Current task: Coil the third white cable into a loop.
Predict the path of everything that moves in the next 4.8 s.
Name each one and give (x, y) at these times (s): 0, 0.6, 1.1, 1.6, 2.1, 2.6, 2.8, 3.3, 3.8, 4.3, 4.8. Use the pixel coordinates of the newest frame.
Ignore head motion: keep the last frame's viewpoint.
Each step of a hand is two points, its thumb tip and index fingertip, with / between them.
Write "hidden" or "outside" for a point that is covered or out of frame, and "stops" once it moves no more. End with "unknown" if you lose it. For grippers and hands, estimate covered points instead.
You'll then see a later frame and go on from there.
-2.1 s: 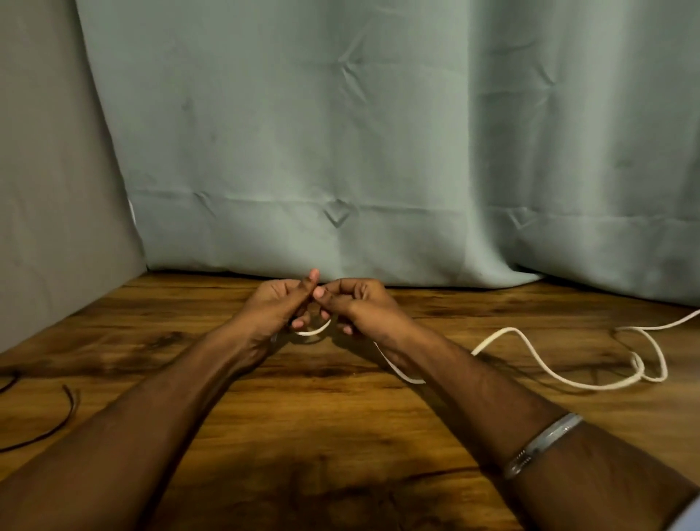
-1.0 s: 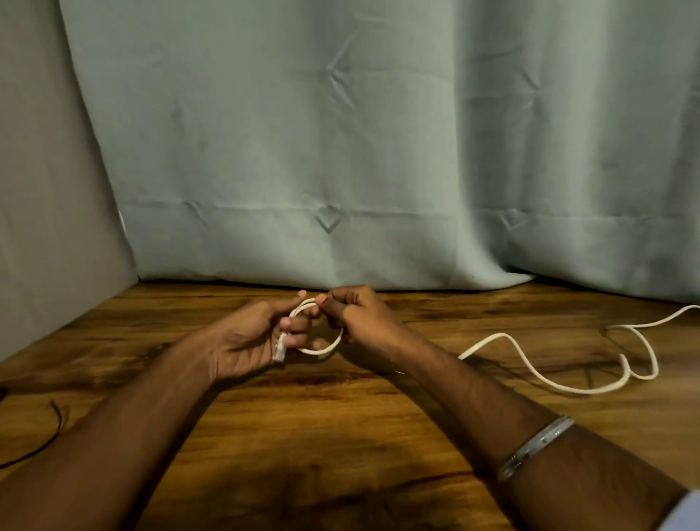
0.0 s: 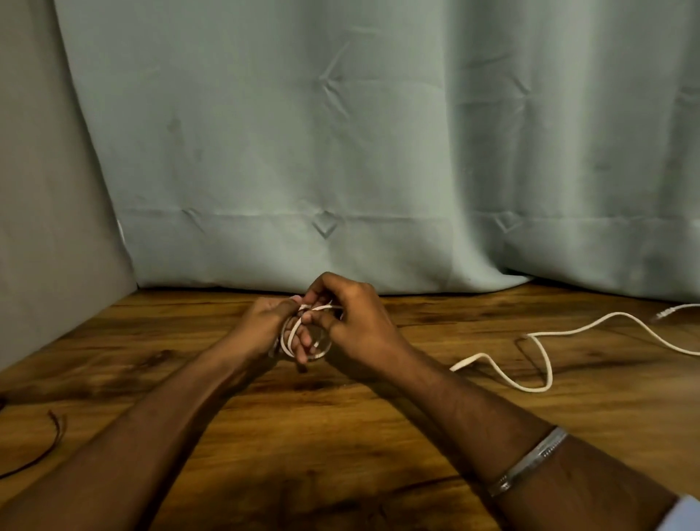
white cable: (305, 337) (324, 347) (312, 318) (264, 306) (305, 336) (319, 347) (312, 334) (279, 298) (275, 314) (288, 335) (316, 335)
left hand: (305, 299)/(316, 324) (307, 283)/(306, 309) (295, 283)/(296, 300) (233, 279)/(243, 290) (312, 309)/(329, 315) (310, 275)/(328, 302) (304, 278)/(316, 311) (245, 271)/(251, 283) (256, 281)/(265, 296) (290, 294)/(303, 313) (303, 273)/(315, 306)
right hand: (310, 315)/(308, 303) (308, 290)/(306, 316) (304, 312)/(302, 302) (294, 342)/(295, 335) (306, 304)/(307, 285) (309, 290)/(310, 291) (308, 285)/(312, 283) (300, 334)/(298, 297) (303, 323)/(294, 323) (301, 312)/(288, 312) (295, 293)/(294, 311)

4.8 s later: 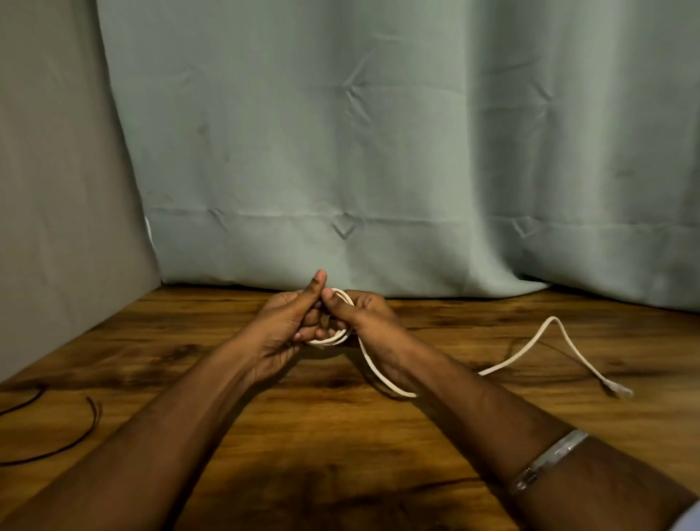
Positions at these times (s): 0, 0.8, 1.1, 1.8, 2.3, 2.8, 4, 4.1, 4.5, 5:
white cable: (337, 334) (288, 290) (263, 295) (320, 335) (337, 341) (321, 327) (308, 347) (316, 347) (329, 345) (321, 331)
left hand: (326, 273)/(337, 305) (255, 264)/(260, 277) (233, 268)/(247, 288) (324, 294)/(336, 313) (334, 279)/(340, 306) (315, 284)/(306, 302) (317, 309)/(331, 321) (329, 307)/(337, 327) (326, 283)/(340, 316) (328, 283)/(331, 323)
right hand: (317, 292)/(315, 310) (307, 331)/(307, 326) (321, 322)/(308, 318) (318, 309)/(319, 301) (326, 292)/(326, 298) (320, 301)/(318, 298) (311, 328)/(313, 332) (316, 320)/(327, 312) (316, 318)/(315, 306) (324, 308)/(325, 287)

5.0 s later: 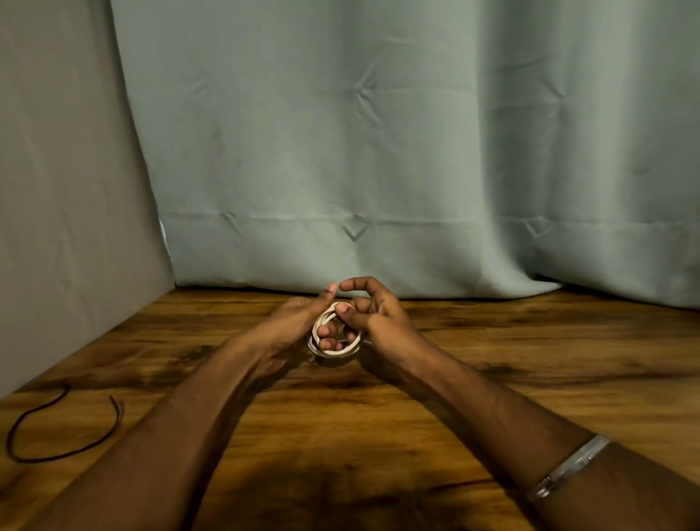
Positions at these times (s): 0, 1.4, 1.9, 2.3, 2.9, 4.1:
white cable: (335, 333) (278, 293) (332, 312) (334, 335) (335, 340) (341, 339)
left hand: (342, 285)/(345, 325) (254, 264)/(261, 285) (334, 287)/(322, 321) (330, 286)/(338, 332) (344, 331)/(343, 331) (340, 320)/(327, 328)
right hand: (337, 310)/(338, 290) (358, 332)/(351, 324) (326, 385)/(334, 386) (344, 313)/(334, 311) (335, 320)/(326, 324) (343, 316)/(356, 332)

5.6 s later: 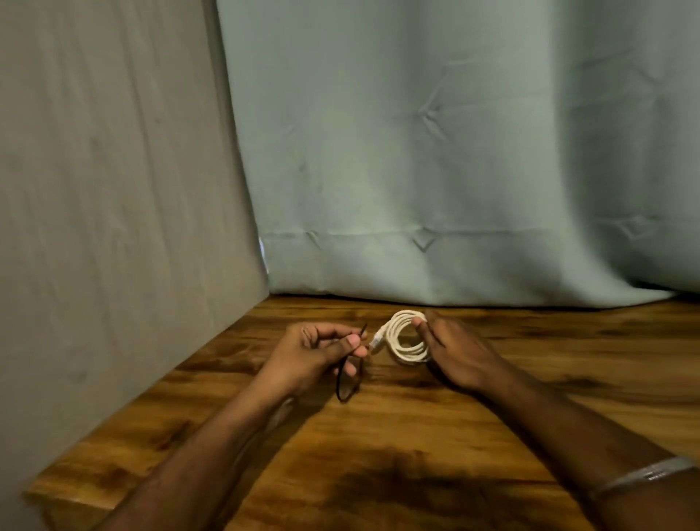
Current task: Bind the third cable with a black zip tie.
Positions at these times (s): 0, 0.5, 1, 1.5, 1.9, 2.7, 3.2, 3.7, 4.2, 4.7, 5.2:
white cable: (406, 336) (409, 322) (397, 315) (381, 310) (390, 312) (404, 327) (401, 341) (396, 342) (395, 344) (394, 349) (396, 341)
black zip tie: (339, 385) (388, 407) (414, 398) (394, 379) (397, 380) (390, 347) (387, 331) (377, 376) (382, 385) (382, 376) (385, 377)
left hand: (354, 342)/(363, 336) (404, 327)/(408, 334) (405, 310)/(411, 318) (393, 297)/(388, 321) (392, 299)/(387, 321) (390, 295)/(391, 292) (388, 318)/(397, 323) (381, 327)/(386, 333) (385, 323)/(386, 323) (388, 310)/(391, 307) (386, 312)/(390, 308)
right hand: (414, 319)/(421, 333) (414, 309)/(422, 320) (406, 310)/(417, 322) (389, 316)/(391, 319) (388, 316)/(388, 297) (399, 320)/(391, 306) (399, 333)/(383, 312) (402, 335)/(380, 317) (401, 336)/(389, 312) (383, 324)/(377, 310) (387, 317)/(389, 307)

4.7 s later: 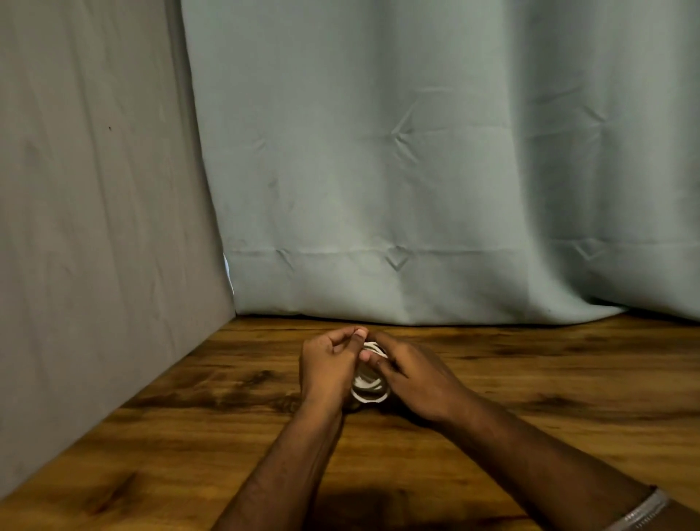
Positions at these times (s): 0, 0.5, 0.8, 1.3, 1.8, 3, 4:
white cable: (371, 376) (373, 367) (373, 378) (372, 370) (375, 369) (385, 360) (387, 363)
black zip tie: (359, 406) (362, 407) (361, 386) (359, 353) hidden (374, 391) (375, 397)
left hand: (363, 333)/(366, 330) (362, 336)/(365, 331) (375, 327)/(375, 324) (365, 330)/(365, 325) (364, 327)/(365, 324) (366, 326)/(363, 361) (368, 334)/(369, 362)
right hand: (359, 349)/(352, 334) (363, 342)/(365, 331) (365, 339)/(355, 330) (364, 344)/(360, 329) (370, 338)/(363, 332) (387, 333)/(380, 324) (381, 338)/(374, 330)

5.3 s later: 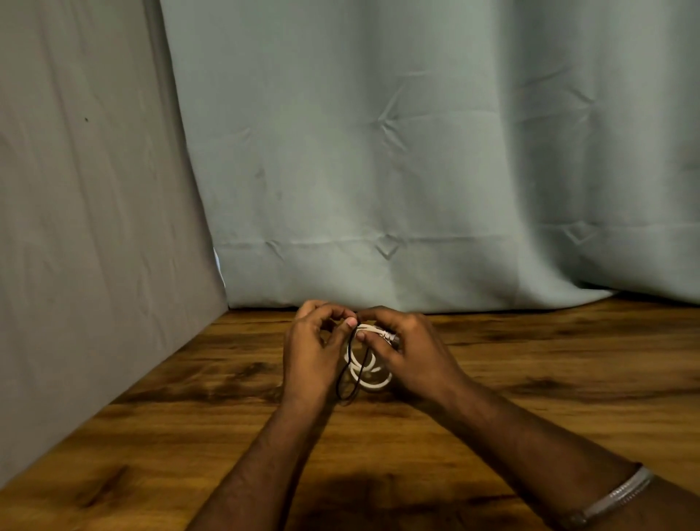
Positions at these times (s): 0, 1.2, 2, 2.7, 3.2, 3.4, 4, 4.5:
white cable: (369, 358) (367, 361) (380, 362) (382, 369) (401, 376) (397, 375) (404, 384) (396, 380)
black zip tie: (348, 367) (356, 340) (362, 309) (378, 312) (408, 316) (403, 312) (400, 310) (389, 319)
left hand: (351, 320)/(354, 317) (347, 302)/(354, 298) (365, 325)/(376, 332) (375, 353)/(380, 331) (404, 358)/(402, 327) (399, 355)/(395, 343) (400, 358)/(402, 363) (389, 359)/(393, 363)
right hand: (360, 329)/(354, 315) (357, 330)/(357, 322) (367, 329)/(365, 324) (373, 321)/(373, 323) (404, 307)/(405, 320) (401, 305)/(403, 314) (398, 307)/(397, 315) (387, 307)/(388, 316)

